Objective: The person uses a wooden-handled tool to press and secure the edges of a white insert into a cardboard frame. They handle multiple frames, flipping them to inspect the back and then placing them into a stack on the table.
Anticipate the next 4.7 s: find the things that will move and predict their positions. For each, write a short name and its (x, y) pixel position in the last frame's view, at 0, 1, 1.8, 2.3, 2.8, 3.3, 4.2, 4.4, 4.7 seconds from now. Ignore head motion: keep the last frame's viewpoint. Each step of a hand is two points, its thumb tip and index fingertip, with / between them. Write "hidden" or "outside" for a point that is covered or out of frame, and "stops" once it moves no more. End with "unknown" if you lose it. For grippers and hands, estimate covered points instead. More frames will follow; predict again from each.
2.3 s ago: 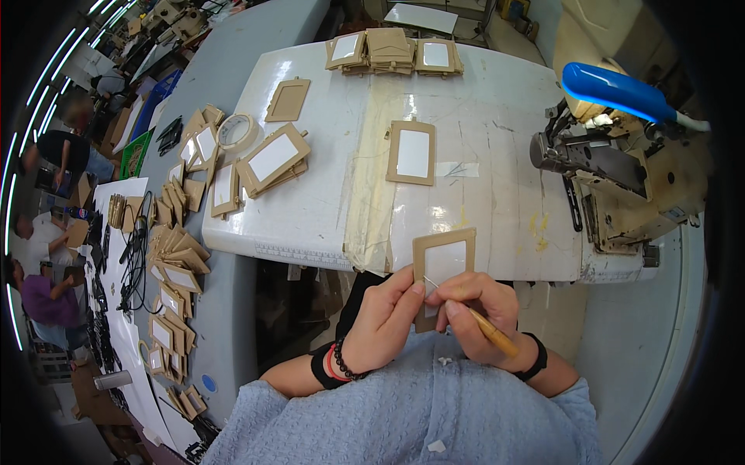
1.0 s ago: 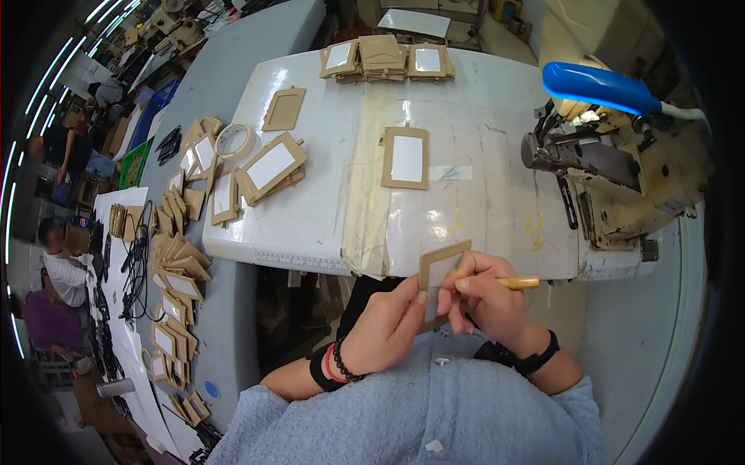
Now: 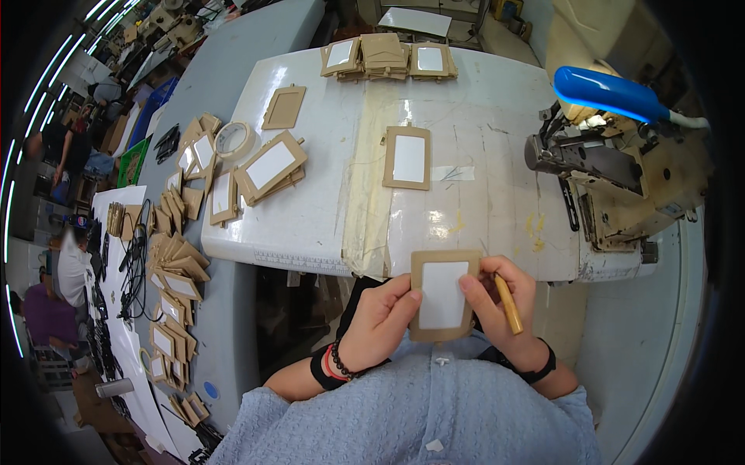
wooden-handled awl: (505, 298) (535, 308) (483, 334) (470, 340) (495, 272) (538, 297) (505, 292) stops
tan card holder with white insert: (443, 295) (446, 285) (449, 280) (446, 271) (451, 267) (439, 283) (439, 291) stops
left hand: (417, 294)/(431, 289) (429, 294)/(440, 273) (430, 298)/(439, 283) (430, 299)/(434, 272) (430, 303)/(439, 266) (414, 294)/(429, 278) (412, 291)/(429, 283) (415, 291)/(431, 283) (413, 288)/(427, 288)
right hand: (465, 282)/(467, 273) (524, 278)/(503, 260) (454, 314)/(448, 304) (450, 313)/(444, 304) (473, 274)/(456, 281) (513, 265)/(488, 269) (463, 277)/(466, 263) stops

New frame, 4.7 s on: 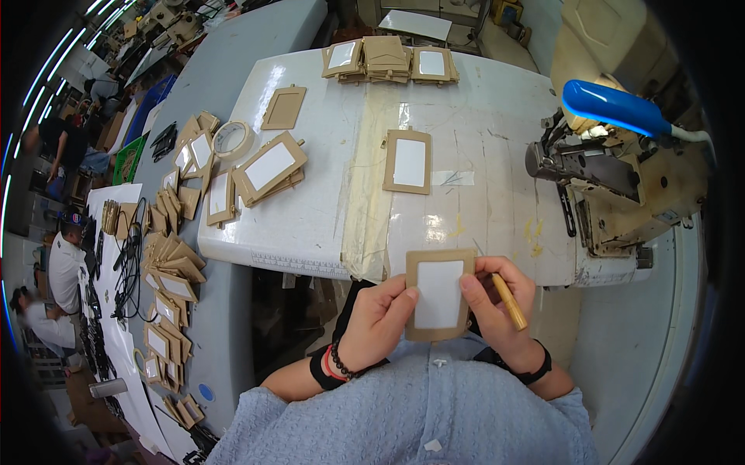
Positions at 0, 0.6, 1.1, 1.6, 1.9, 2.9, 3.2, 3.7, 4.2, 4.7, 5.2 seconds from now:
wooden-handled awl: (505, 295) (502, 272) (495, 269) (501, 335) (510, 312) (505, 280) (499, 292) (503, 259) (486, 156) (461, 80) (497, 269)
tan card holder with white insert: (439, 294) (436, 283) (432, 278) (434, 279) (443, 289) (438, 275) (433, 284) (449, 231) (458, 69) (429, 61) (434, 62)
left hand: (413, 292)/(427, 292) (398, 261)/(422, 271) (397, 262)/(412, 267) (396, 286)/(402, 279) (398, 287)/(394, 277) (412, 293)/(406, 259) (412, 279)/(409, 274) (384, 258)/(377, 226) unknown
right hand: (465, 281)/(467, 267) (460, 265)/(458, 255) (455, 260)/(455, 252) (470, 315)/(466, 316) (469, 301)/(475, 283) (470, 262)/(461, 266) (462, 272)/(458, 273) (470, 247)/(470, 251) (458, 69)/(454, 78) (447, 67)/(448, 71) (483, 243)/(484, 235)

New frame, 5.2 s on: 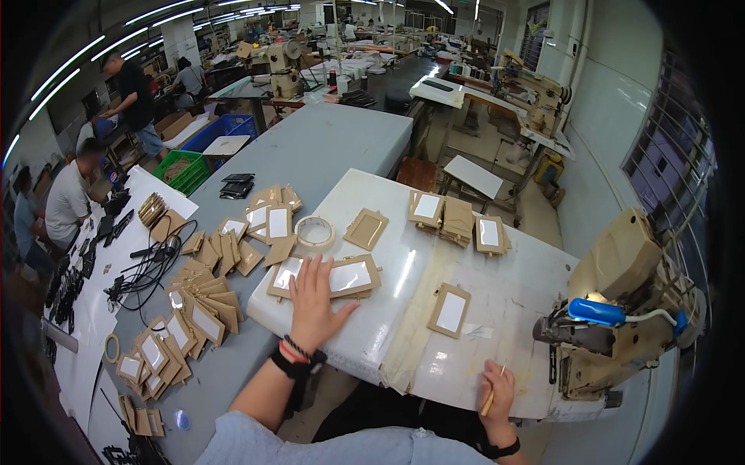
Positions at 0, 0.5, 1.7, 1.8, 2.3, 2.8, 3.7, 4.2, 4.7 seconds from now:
wooden-handled awl: (489, 399) (511, 402) (504, 380) (506, 381) (507, 381) (507, 380) (503, 404) (494, 410) (489, 413)
tan card holder with white insert: (348, 276) (392, 301) (346, 279) stops
tan card holder with gold lettering: hidden hidden hidden hidden hidden (206, 224) (449, 393) (444, 392) (438, 399)
left hand: (352, 302)/(331, 266) (379, 311)/(385, 292) (235, 248)/(226, 246) (229, 244)/(221, 244) (236, 259)/(220, 249) (205, 235)/(202, 234) (429, 391)/(436, 382) (427, 390)/(435, 373) (443, 392)/(444, 378)
right hand: (484, 379)/(486, 373) (504, 381)/(498, 374) (496, 360)/(493, 354) (498, 360)/(495, 355) (499, 361)/(493, 356) (499, 362)/(492, 357) (488, 382)/(475, 377) (477, 391)/(471, 383) (475, 388)/(485, 370)

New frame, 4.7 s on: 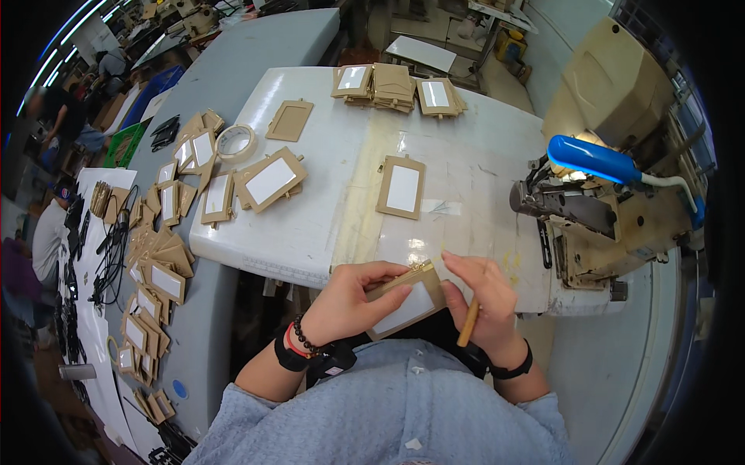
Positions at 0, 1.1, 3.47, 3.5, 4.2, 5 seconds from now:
wooden-handled awl: (470, 317) (488, 301) (501, 302) (500, 298) (483, 299) (469, 325)
tan card holder with gold lettering: (404, 303) (419, 304) (424, 296) (420, 297) (412, 305) (411, 291)
left hand: (407, 293)/(408, 274) (412, 302)/(416, 280) (408, 302)/(419, 288) (408, 304)/(418, 289) (410, 293)/(411, 282) (412, 293)/(417, 277)
right hand: (447, 284)/(453, 259) (458, 271)/(451, 267) (461, 279)/(467, 266) (461, 272)/(467, 259) (446, 267)/(454, 253) (437, 294)/(450, 290)

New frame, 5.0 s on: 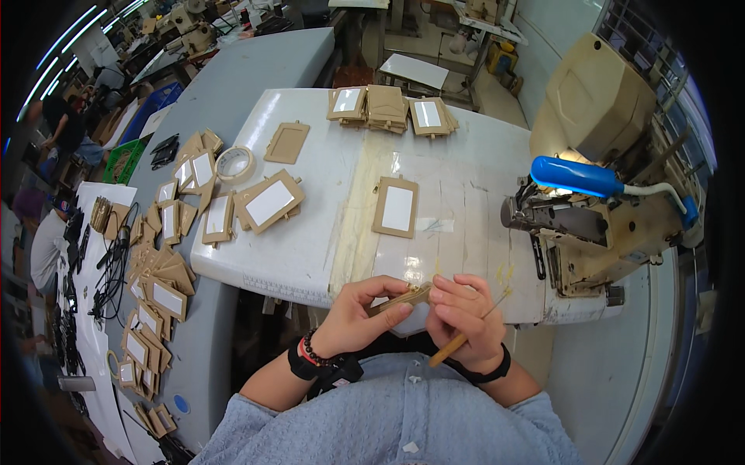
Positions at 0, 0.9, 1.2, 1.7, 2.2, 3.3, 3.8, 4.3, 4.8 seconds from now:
wooden-handled awl: (462, 337) (451, 343) (452, 343) (449, 345) (451, 346) (473, 310) (513, 285) (530, 300) (481, 330)
tan card holder with gold lettering: (406, 307) (414, 286) (398, 276) (395, 276) (390, 274) (394, 278) (408, 312) (406, 321) (394, 275)
left hand: (407, 308)/(411, 293) (400, 298)/(410, 294) (398, 301)/(411, 302) (399, 317)/(408, 310) (396, 316)/(402, 313) (376, 287)/(393, 276) (403, 299)/(404, 282) (406, 309)/(404, 291) (390, 300)/(408, 291)
right hand: (430, 309)/(442, 305) (415, 320)/(424, 305) (421, 323)/(424, 308) (419, 327)/(419, 314) (417, 330)/(425, 311) (456, 300)/(462, 290) (516, 287)/(517, 281) (519, 279)/(524, 289) (434, 317)/(452, 282)

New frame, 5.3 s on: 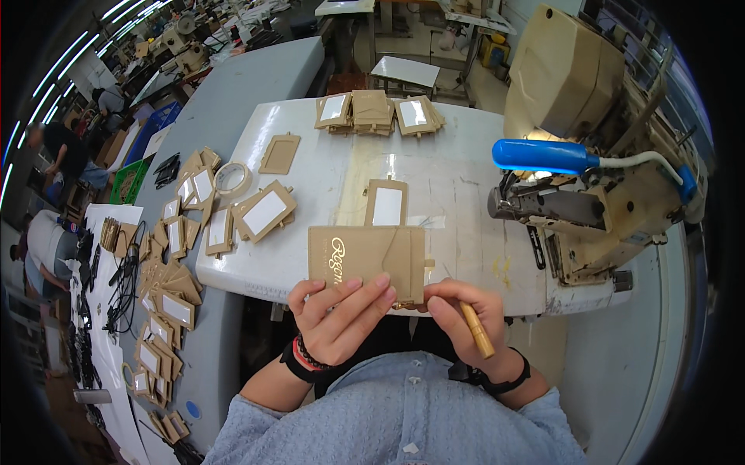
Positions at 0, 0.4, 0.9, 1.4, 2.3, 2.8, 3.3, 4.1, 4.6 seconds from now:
wooden-handled awl: (473, 323) (465, 322) (463, 318) (468, 319) (468, 297) (525, 309) (513, 310) (493, 311) (455, 291)
tan card holder with gold lettering: (367, 264) (360, 261) (363, 263) (363, 258) (374, 259) (415, 110) (401, 110) stops
tan card holder with white insert: (175, 237) (175, 237) (175, 237) (175, 237) (175, 237) (175, 237) (175, 237) (179, 203) (337, 245)
left hand: (374, 302)/(384, 297) (369, 309)/(379, 291) (377, 310)/(386, 294) (371, 305)/(383, 288) (347, 276)/(361, 255) (411, 113)/(410, 116) (385, 126)/(369, 114) (173, 204)/(183, 202) (304, 236)/(330, 237)
right hand: (428, 310)/(424, 298) (420, 305)/(410, 301) (422, 302)/(417, 299) (426, 300)/(414, 299) (428, 283)/(421, 292) (499, 291)/(489, 299) (522, 305)/(511, 312) (461, 295)/(453, 303) (431, 273)/(434, 270)

